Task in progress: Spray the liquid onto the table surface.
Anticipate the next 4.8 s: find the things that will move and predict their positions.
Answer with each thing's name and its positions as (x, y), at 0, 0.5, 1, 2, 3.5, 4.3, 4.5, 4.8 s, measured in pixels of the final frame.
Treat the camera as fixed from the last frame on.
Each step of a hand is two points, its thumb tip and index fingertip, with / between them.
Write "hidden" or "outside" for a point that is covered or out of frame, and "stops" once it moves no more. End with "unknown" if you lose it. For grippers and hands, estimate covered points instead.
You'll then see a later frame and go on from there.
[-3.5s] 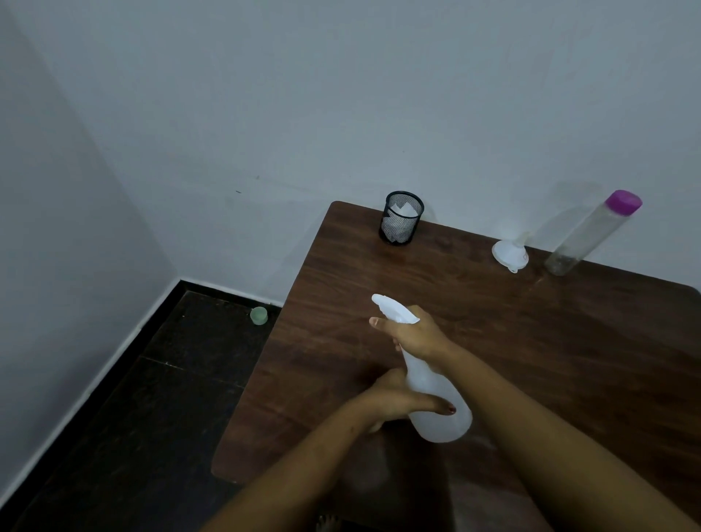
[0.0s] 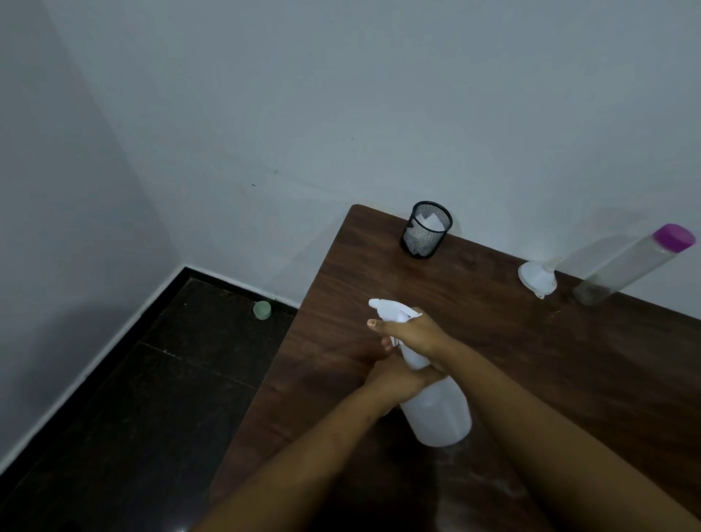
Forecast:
white plastic spray bottle: (428, 389) (428, 395) (433, 401) (425, 322) (438, 390) (447, 397) stops
right hand: (368, 322)/(373, 310) (370, 332)/(374, 314) (379, 330)/(388, 321) (433, 256)/(429, 266) (381, 325)/(389, 312) (387, 323)/(402, 320) (387, 323)/(401, 316) (385, 327)/(394, 319)

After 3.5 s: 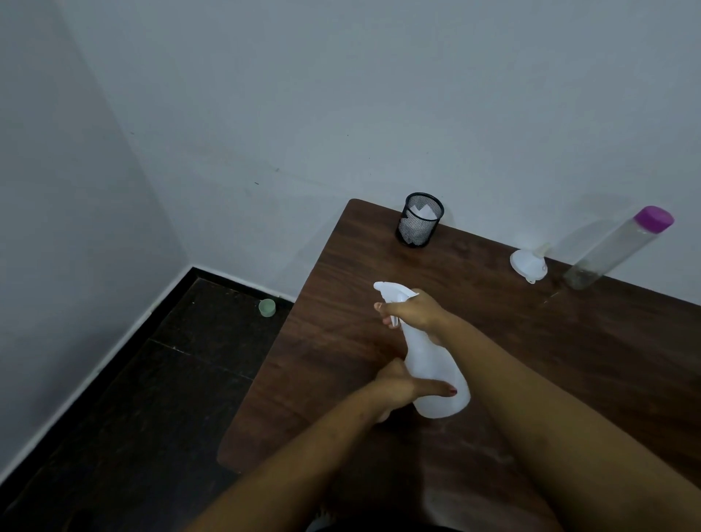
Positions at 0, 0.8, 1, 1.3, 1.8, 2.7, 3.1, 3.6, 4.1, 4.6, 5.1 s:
white plastic spray bottle: (428, 363) (438, 369) (437, 369) (438, 371) (443, 372) (448, 373) (446, 374) (449, 380) (446, 380) (447, 384) (444, 386)
left hand: (457, 388)/(428, 361) (463, 393)/(446, 368) (464, 394)/(448, 369) (465, 397)/(448, 371) (468, 401)/(452, 371) (473, 404)/(455, 369) (473, 406)/(452, 367) (475, 413)/(458, 378) (470, 415)/(452, 374) (472, 420)/(454, 379) (471, 423)/(454, 382)
right hand: (374, 304)/(383, 294) (380, 303)/(396, 302) (380, 302)/(395, 298) (377, 306)/(388, 301) (392, 300)/(402, 299) (398, 298)/(409, 300) (396, 295)/(405, 304) (397, 301)/(408, 305) (393, 306)/(400, 307) (395, 308)/(406, 309) (387, 315)/(400, 313)

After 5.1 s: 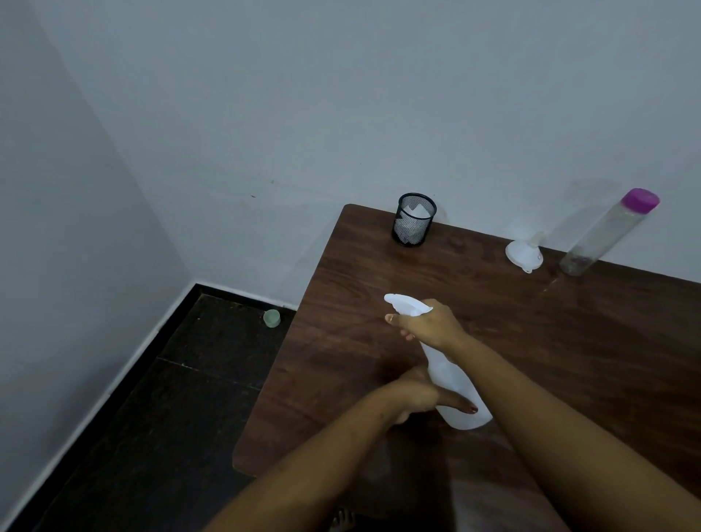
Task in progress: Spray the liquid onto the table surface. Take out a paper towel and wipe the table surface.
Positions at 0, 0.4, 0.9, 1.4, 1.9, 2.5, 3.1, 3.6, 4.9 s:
white plastic spray bottle: (448, 376) (447, 375) (447, 365) (486, 351) (603, 329) (660, 279) (650, 271) (640, 275) (640, 275)
left hand: (477, 410)/(459, 374) (475, 412)/(457, 372) (478, 404)/(447, 362) (504, 392)/(466, 350) (619, 365)/(574, 322) (664, 299)/(629, 281) (642, 283)/(625, 274) (489, 252)/(486, 245) (395, 233)/(400, 211)
right hand: (388, 312)/(401, 310) (389, 308)/(401, 312) (399, 312)/(408, 300) (480, 331)/(495, 337) (603, 308)/(619, 305) (676, 267)/(685, 262) (654, 265)/(675, 263) (523, 270)/(518, 260) (415, 213)/(408, 219)

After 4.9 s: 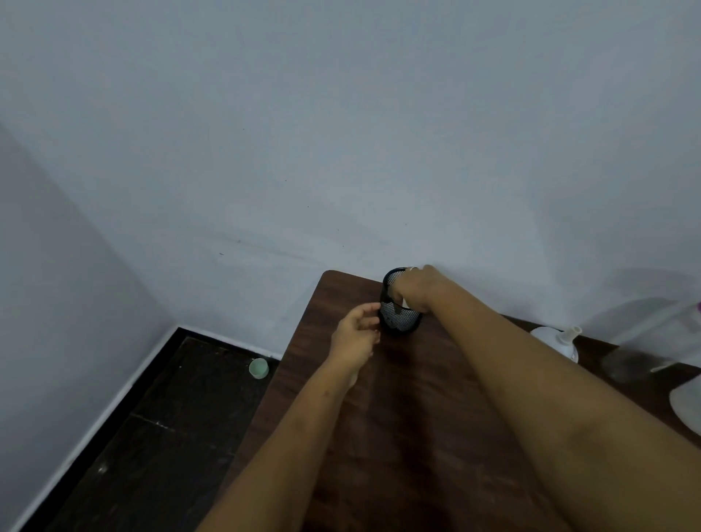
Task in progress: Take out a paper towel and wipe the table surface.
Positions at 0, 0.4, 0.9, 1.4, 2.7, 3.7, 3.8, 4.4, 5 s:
white paper towel: hidden hidden (407, 275) (378, 330) (375, 364) (448, 389) (449, 388) (442, 400) (340, 401)
white paper towel: hidden hidden hidden (358, 332) (321, 364) (410, 300) (416, 296) (414, 304) (405, 304)
left hand: (375, 335)/(383, 304) (382, 338)/(385, 305) (365, 325)/(364, 298) (349, 317)/(351, 301) (287, 364)/(300, 354) unknown
right hand: (407, 296)/(398, 301) (410, 294)/(397, 301) (418, 264)/(418, 255) (376, 284)/(372, 273) (385, 357)/(379, 337) (453, 361)/(448, 358) (452, 372)/(462, 386) (445, 366)/(441, 364) (332, 387)/(335, 380)

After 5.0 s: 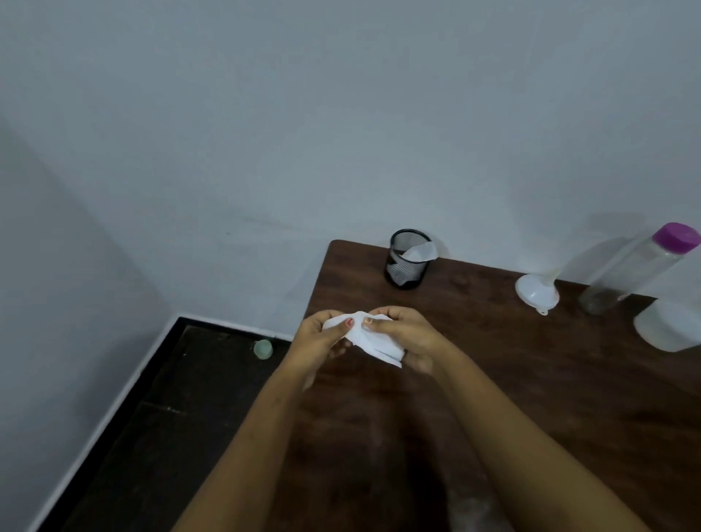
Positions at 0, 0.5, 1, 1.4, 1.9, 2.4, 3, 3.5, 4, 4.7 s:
white paper towel: (368, 337) (332, 351) (332, 379) (340, 344) (360, 317) (352, 367) (329, 455) (313, 447) (451, 412) (564, 472)
left hand: (352, 321)/(353, 322) (268, 367)/(270, 359) (276, 380)/(276, 369) (296, 359)/(297, 347) (294, 343)/(296, 330) (287, 344)/(292, 334) (287, 362)/(293, 355) (297, 378)/(301, 366) (337, 390)/(339, 375) (380, 410)/(387, 393)
right hand: (361, 325)/(362, 321) (333, 367)/(336, 356) (285, 416)/(289, 373) (314, 364)/(313, 332) (318, 316)/(341, 290) (335, 397)/(331, 355) (318, 505)/(299, 458) (282, 509)/(277, 458) (408, 421)/(420, 384) (525, 459)/(552, 438)

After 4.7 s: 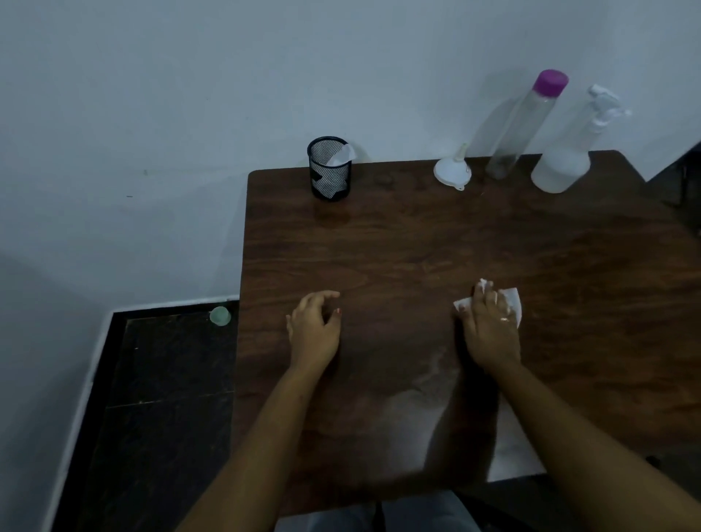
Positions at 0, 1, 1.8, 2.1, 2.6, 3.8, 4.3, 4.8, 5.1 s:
white paper towel: (494, 305) (554, 350) (520, 302) (544, 278) (626, 286) (540, 319) (633, 331) (603, 328) (635, 338)
left hand: (337, 307)/(340, 291) (403, 310)/(411, 297) (527, 315)/(521, 271) (538, 280)/(543, 254) (553, 290)/(577, 267) (521, 317)/(540, 307) (523, 326)/(542, 315) (596, 321)/(608, 308) (633, 328)/(634, 315)
right hand: (464, 306)/(482, 284) (503, 343)/(538, 324) (531, 280)/(520, 271) (561, 272)/(545, 260) (643, 270)/(643, 255) (494, 340)/(483, 319) (617, 345)/(603, 325) (609, 309)/(614, 305) (644, 340)/(625, 327)

